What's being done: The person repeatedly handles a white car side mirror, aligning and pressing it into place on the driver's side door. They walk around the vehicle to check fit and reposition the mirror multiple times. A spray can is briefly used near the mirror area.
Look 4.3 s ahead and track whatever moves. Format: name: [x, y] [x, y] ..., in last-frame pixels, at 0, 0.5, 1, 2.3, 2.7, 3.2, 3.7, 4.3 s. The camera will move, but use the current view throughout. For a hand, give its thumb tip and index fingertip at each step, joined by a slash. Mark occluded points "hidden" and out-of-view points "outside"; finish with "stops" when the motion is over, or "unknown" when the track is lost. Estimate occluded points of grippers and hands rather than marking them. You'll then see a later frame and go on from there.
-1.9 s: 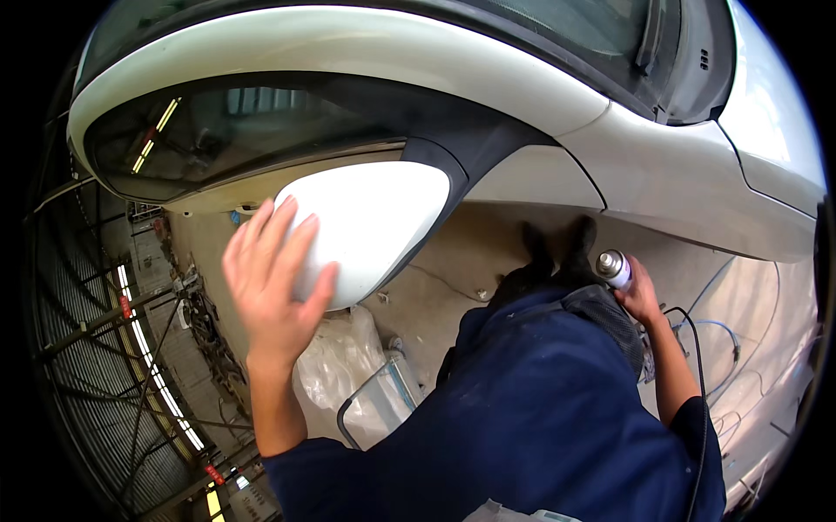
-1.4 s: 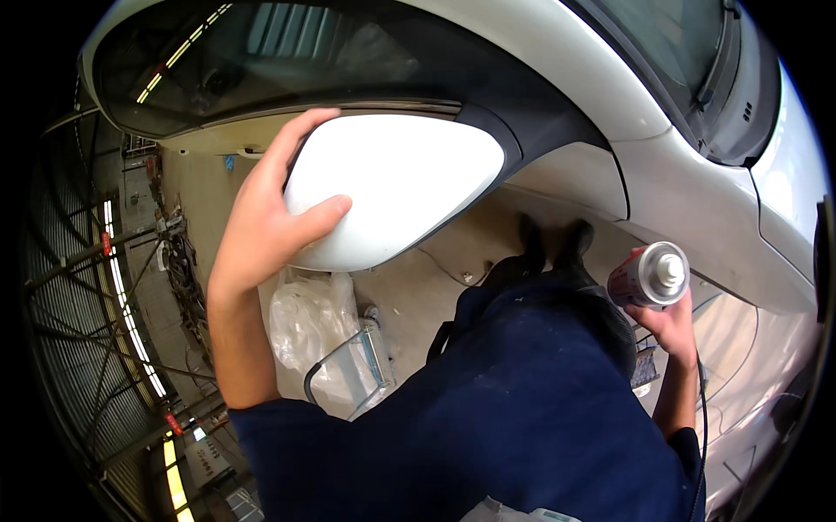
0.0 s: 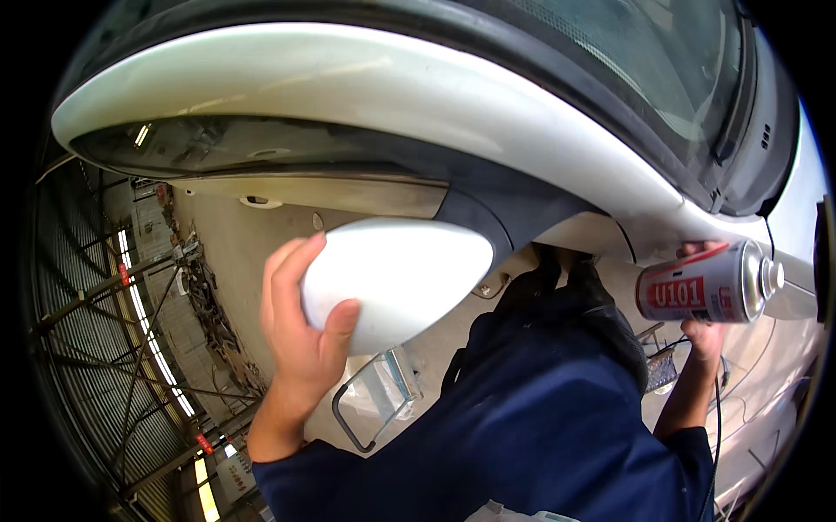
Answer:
red and white aerosol spray can: [700, 284] [700, 317] [702, 323] [682, 254] [681, 260] [679, 260] [758, 279] [765, 117]
left hand: [369, 305]/[315, 241] [392, 344]/[317, 262] [382, 338]/[314, 271] [324, 280]/[304, 237] [321, 280]/[299, 241] [321, 284]/[301, 246] [314, 275]/[299, 236] [319, 267]/[296, 256]
right hand: [685, 331]/[710, 239] [673, 359]/[713, 272] [664, 369]/[712, 282] [651, 310]/[691, 219] [646, 315]/[689, 225] [648, 314]/[687, 233] [730, 339]/[764, 243] [768, 143]/[778, 96]

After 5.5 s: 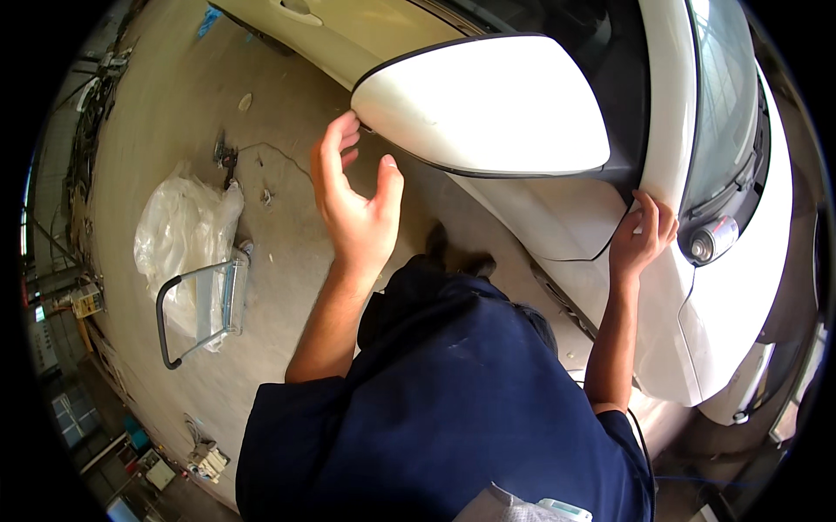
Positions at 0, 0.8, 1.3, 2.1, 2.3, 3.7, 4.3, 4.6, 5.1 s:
left hand: [387, 159]/[353, 118] [369, 157]/[352, 112] [337, 151]/[332, 135] [360, 72]/[374, 90] [340, 77]/[365, 105] [372, 139]/[360, 124] [343, 108]/[355, 124] [363, 97]/[361, 111] [289, 114]/[310, 134]
right hand: [641, 215]/[638, 192] [646, 210]/[642, 191] [638, 213]/[636, 192] [568, 116]/[572, 86] [561, 116]/[550, 73] [564, 73]/[561, 76] [607, 161]/[601, 133] [609, 177]/[609, 159] [607, 201]/[612, 193]

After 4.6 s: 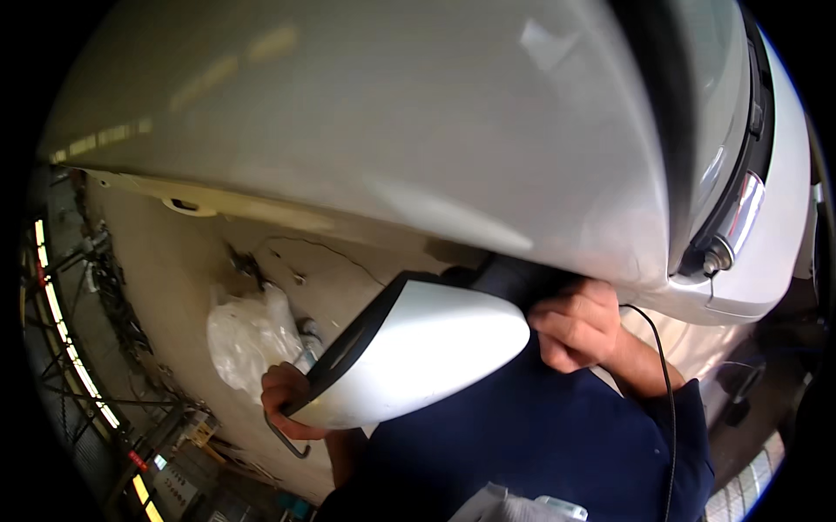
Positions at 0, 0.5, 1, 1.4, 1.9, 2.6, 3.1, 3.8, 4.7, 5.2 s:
left hand: [293, 409]/[300, 390] [265, 406]/[286, 392] [253, 416]/[238, 391] [253, 409]/[242, 386] [309, 388]/[265, 407] [252, 404]/[278, 379] [251, 382]/[269, 341] [266, 356]/[248, 329] [255, 356]/[247, 342] [412, 296]/[413, 300]
right hand: [546, 324]/[537, 314] [561, 318]/[564, 315] [554, 312]/[556, 310] [556, 313]/[555, 307] [548, 310]/[556, 304] [524, 331]/[519, 329] [515, 376]/[515, 369] [631, 395]/[632, 389] [621, 390]/[622, 383] [595, 385]/[594, 381]

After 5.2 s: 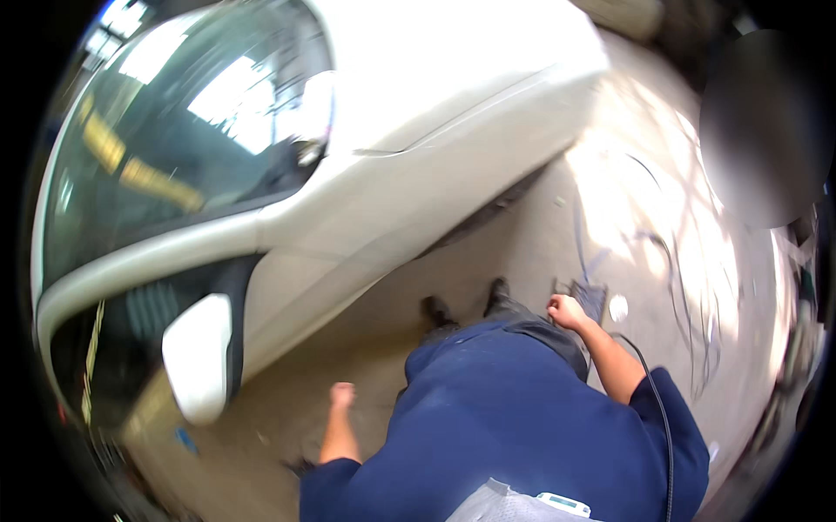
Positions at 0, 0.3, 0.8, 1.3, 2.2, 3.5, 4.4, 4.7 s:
left hand: [350, 382]/[352, 384] [451, 268]/[455, 267] [541, 222]/[540, 223] [634, 139]/[634, 142] [609, 47]/[606, 50] outside outside outside
right hand: [551, 310]/[550, 308] [566, 345]/[564, 348] [614, 299]/[611, 301] [668, 212]/[666, 213] [695, 79]/[693, 79] outside outside outside

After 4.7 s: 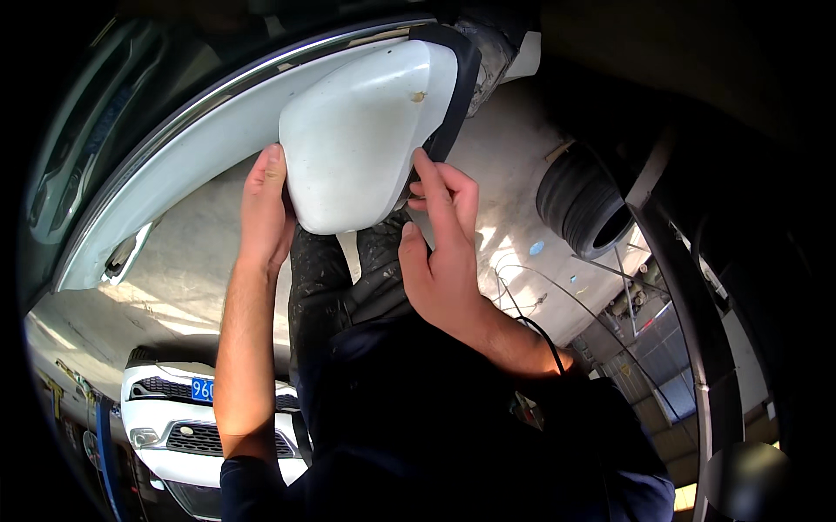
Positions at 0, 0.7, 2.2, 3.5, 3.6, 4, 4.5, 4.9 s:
left hand: [272, 146]/[302, 141] [270, 137]/[300, 132] [229, 225]/[228, 213] [445, 334]/[446, 331] [445, 344]/[446, 340] [413, 372]/[412, 367] [418, 369]/[420, 365] [401, 399]/[402, 397]
right hand: [418, 229]/[421, 156] [390, 269]/[403, 181] [346, 255]/[332, 208] [395, 388]/[387, 384] [403, 402]/[395, 399] [366, 407]/[362, 403] [356, 434]/[356, 430] [353, 450]/[352, 448]

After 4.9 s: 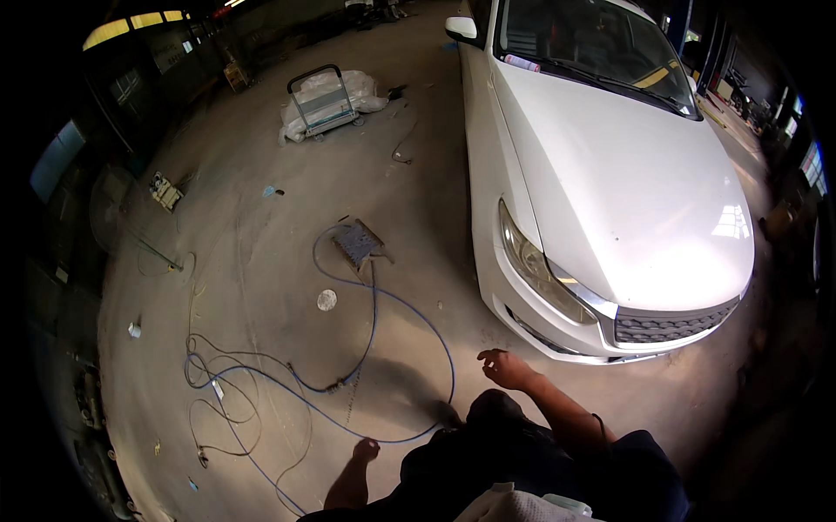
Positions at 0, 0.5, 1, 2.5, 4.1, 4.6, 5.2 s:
left hand: [380, 444]/[377, 443] [374, 306]/[374, 308] [359, 220]/[357, 227] [481, 23]/[483, 26] [474, 63]/[478, 64] [471, 49]/[474, 48] [494, 20]/[500, 20]
right hand: [486, 371]/[481, 359] [454, 204]/[453, 201] [430, 118]/[429, 116] [491, 25]/[500, 34] [499, 36]/[506, 42] [499, 41]/[504, 44] [413, 161]/[414, 162]

